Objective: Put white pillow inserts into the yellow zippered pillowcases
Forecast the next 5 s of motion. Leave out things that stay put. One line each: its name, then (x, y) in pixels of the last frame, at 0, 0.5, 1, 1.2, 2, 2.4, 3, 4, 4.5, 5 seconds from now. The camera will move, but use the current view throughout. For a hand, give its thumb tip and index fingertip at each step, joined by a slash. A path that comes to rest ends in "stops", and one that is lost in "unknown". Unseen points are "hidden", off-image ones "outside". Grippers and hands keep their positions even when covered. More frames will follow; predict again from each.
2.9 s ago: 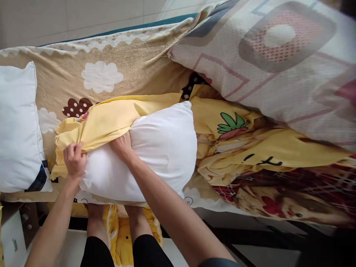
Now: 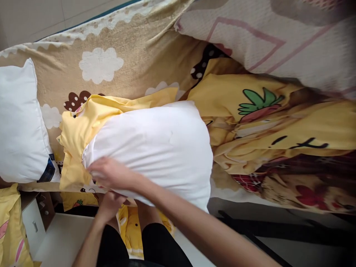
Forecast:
white pillow insert: (150, 152) (148, 166) (152, 162) (154, 164) (130, 169) (132, 173) (129, 166) (55, 248) (84, 211) (82, 189)
yellow zippered pillowcase: (97, 119) (116, 117) (110, 131) (111, 130) (162, 125) (162, 125) (162, 125) (80, 169) (82, 154) (94, 144)
right hand: (97, 171)/(95, 167) (119, 144)/(127, 141) unknown

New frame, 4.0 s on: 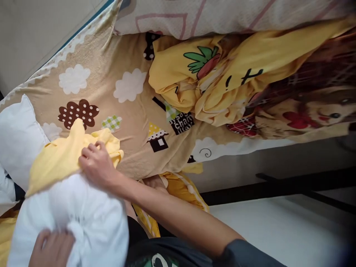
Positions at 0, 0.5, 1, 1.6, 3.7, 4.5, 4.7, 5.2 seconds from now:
white pillow insert: (70, 219) (86, 188) (81, 172) (86, 170) (125, 159) (115, 175) (107, 147) (106, 148)
yellow zippered pillowcase: (72, 154) (73, 146) (80, 136) (87, 136) (108, 138) (98, 136) (93, 127) (97, 126)
right hand: (84, 157)/(84, 161) (88, 155)/(86, 156) (88, 154)/(85, 160) (101, 154)/(99, 155) (153, 135)/(141, 129) (172, 127)/(175, 134) (162, 135)/(162, 135) (140, 154)/(135, 151)

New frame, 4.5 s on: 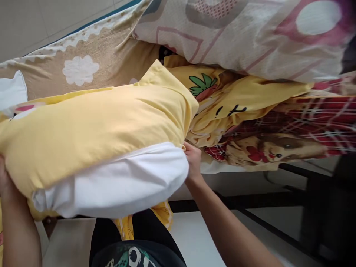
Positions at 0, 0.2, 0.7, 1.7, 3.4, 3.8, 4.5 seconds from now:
white pillow insert: (108, 177) (101, 146) (99, 147) (94, 140) (90, 145) (100, 152) (96, 168)
yellow zippered pillowcase: (97, 133) (90, 123) (94, 123) (94, 117) (94, 125) (99, 130) (100, 139)
left hand: (8, 144)/(8, 143) (45, 142)/(38, 137) (117, 160)/(122, 151) (111, 145)/(110, 135) (127, 160)/(128, 159) (59, 157)/(46, 146) (44, 171)/(45, 167)
right hand: (169, 139)/(169, 146) (157, 144)/(156, 144) (130, 159)/(126, 155) (131, 166)/(132, 169) (115, 170)/(117, 175) (145, 160)/(150, 167) (142, 166)/(146, 170)

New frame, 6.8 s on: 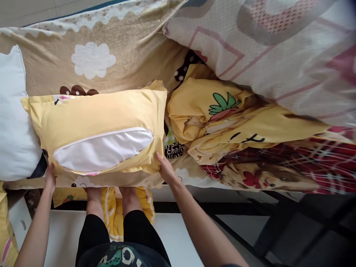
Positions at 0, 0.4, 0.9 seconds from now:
white pillow insert: (102, 148) (103, 133) (106, 168)
yellow zippered pillowcase: (100, 125) (103, 135) (99, 140)
left hand: (54, 159)/(53, 157) (30, 158)/(35, 151) (60, 187)/(57, 186)
right hand: (151, 150)/(148, 149) (173, 145)/(171, 147) (165, 153)/(168, 151)

